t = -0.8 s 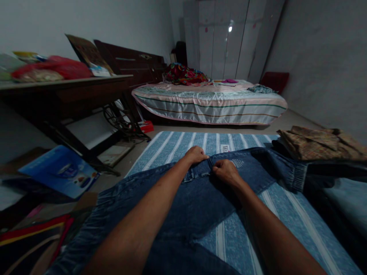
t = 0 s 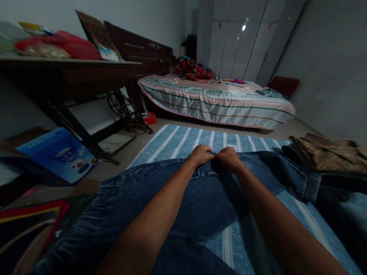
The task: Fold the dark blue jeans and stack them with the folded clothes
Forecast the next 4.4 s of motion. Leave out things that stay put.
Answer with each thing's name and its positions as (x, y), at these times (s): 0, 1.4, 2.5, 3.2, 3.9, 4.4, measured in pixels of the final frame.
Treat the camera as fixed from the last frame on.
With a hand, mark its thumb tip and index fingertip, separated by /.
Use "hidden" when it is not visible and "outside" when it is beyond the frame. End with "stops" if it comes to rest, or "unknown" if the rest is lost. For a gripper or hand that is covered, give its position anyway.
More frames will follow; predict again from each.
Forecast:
left hand: (213, 157)/(213, 155) (216, 158)/(216, 159) (216, 155)/(217, 148) (218, 155)/(217, 148) (217, 155)/(217, 157) (219, 162)/(218, 161)
right hand: (217, 157)/(217, 160) (219, 157)/(218, 159) (219, 153)/(220, 156) (221, 170)/(222, 172) stops

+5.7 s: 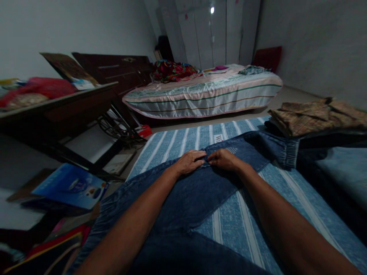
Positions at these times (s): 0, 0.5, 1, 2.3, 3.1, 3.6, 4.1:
left hand: (204, 162)/(209, 156) (203, 169)/(206, 160) (203, 165)/(203, 167) (200, 166)/(201, 167) (200, 168)/(206, 165) (198, 169)/(205, 166) (196, 170)/(205, 167)

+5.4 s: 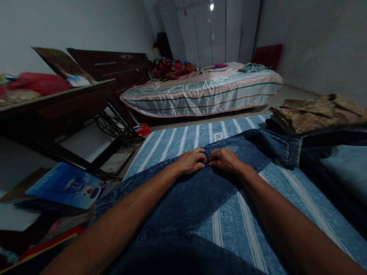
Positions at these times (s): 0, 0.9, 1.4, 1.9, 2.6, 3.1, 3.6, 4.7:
left hand: (203, 167)/(205, 165) (203, 168)/(205, 148) stops
right hand: (210, 164)/(209, 164) (209, 164)/(203, 159) (208, 164)/(203, 158) (208, 164)/(202, 152) (208, 164)/(204, 155) (207, 164)/(204, 158) (208, 164)/(204, 156) (208, 157)/(207, 161)

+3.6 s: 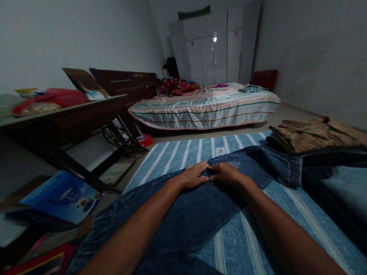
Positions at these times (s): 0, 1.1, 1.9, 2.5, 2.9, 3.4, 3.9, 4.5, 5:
left hand: (208, 180)/(209, 165) (211, 182)/(210, 165) (211, 181)/(212, 165) (211, 180)/(213, 166) (212, 180)/(212, 165) (211, 181)/(209, 159) (211, 180)/(209, 160) (205, 178)/(203, 164) (198, 185)/(196, 171)
right hand: (212, 179)/(208, 170) (212, 171)/(210, 175) (212, 171)/(211, 174) (208, 170)/(206, 171) (210, 170)/(206, 168) (211, 174)/(207, 168) (211, 174)/(208, 166) (212, 171)/(207, 165) (212, 171)/(207, 166)

